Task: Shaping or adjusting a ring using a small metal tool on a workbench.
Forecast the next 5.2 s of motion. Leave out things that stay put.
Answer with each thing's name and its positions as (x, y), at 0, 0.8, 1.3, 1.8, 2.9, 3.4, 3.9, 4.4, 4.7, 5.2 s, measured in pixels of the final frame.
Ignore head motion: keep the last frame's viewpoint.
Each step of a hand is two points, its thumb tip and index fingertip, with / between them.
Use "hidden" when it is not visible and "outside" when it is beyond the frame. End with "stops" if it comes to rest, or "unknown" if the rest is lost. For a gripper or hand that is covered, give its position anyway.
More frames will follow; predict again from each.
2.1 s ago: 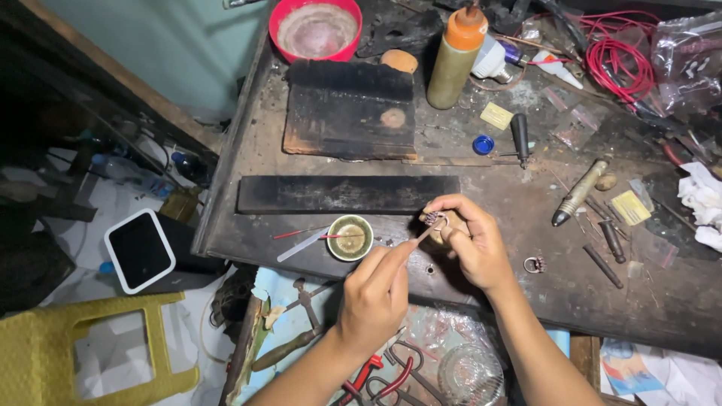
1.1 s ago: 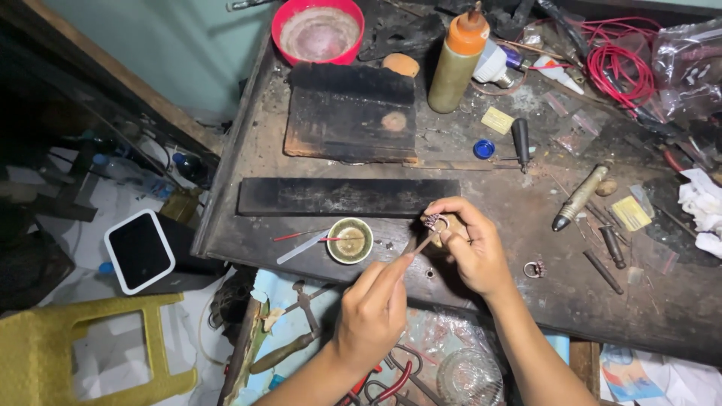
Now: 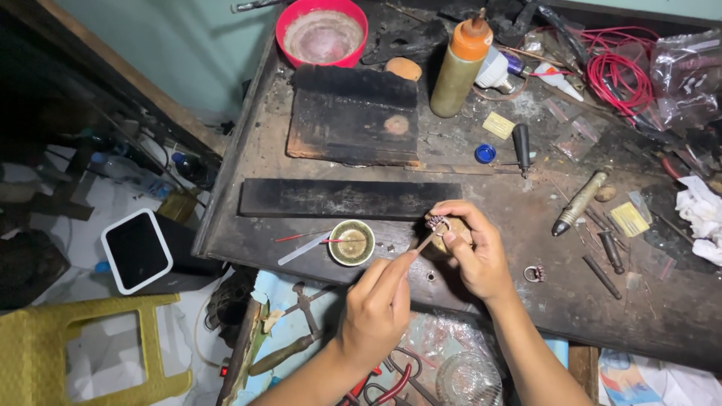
silver ring with ornate setting: (439, 226) (438, 227) (437, 226) (438, 226) (437, 228) (438, 226) (454, 234) (454, 249) (450, 248) (455, 253)
small metal file: (425, 242) (424, 253) (423, 245) (424, 252) (420, 244) (408, 251) (426, 253) (438, 258) stops
left hand: (397, 274)/(413, 253) (399, 285)/(412, 265) (399, 273)/(412, 254) (399, 284)/(412, 263) (393, 271)/(406, 254) (382, 278)/(388, 258) (401, 290)/(413, 263) (410, 294)/(425, 272) stops
right hand: (449, 231)/(436, 215) (448, 232)/(436, 215) (445, 235)/(438, 216) (445, 234)/(438, 214) (446, 233)/(434, 215) (446, 234)/(441, 214) (445, 241)/(468, 227) (448, 260)/(463, 243) (452, 259)/(467, 251) (456, 259)/(466, 260)

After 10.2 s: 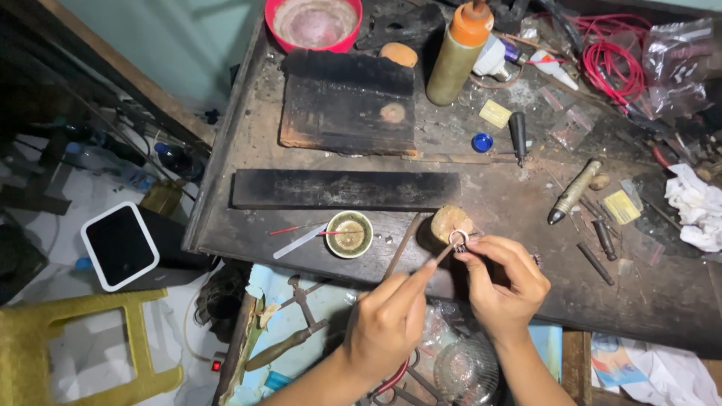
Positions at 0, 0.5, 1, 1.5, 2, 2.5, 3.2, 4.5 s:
silver ring with ornate setting: (458, 241) (459, 242) (460, 241) (461, 240) (458, 240) (460, 240) (460, 240) (472, 258)
small metal file: (443, 254) (444, 252) (445, 256) (449, 251) (446, 250) (446, 255) (446, 257) (435, 283)
left hand: (416, 284)/(433, 261) (419, 278)/(433, 260) (418, 291)/(433, 268) (425, 284)/(438, 261) (421, 278)/(434, 258) (420, 287)/(433, 266) (419, 291)/(432, 270) (414, 312)/(418, 288)
right hand: (464, 246)/(470, 247) (464, 246)/(470, 248) (465, 245)/(470, 247) (468, 243)/(472, 244) (465, 245)/(470, 245) (466, 246)/(472, 245) (465, 246)/(472, 248) (486, 264)/(481, 248)

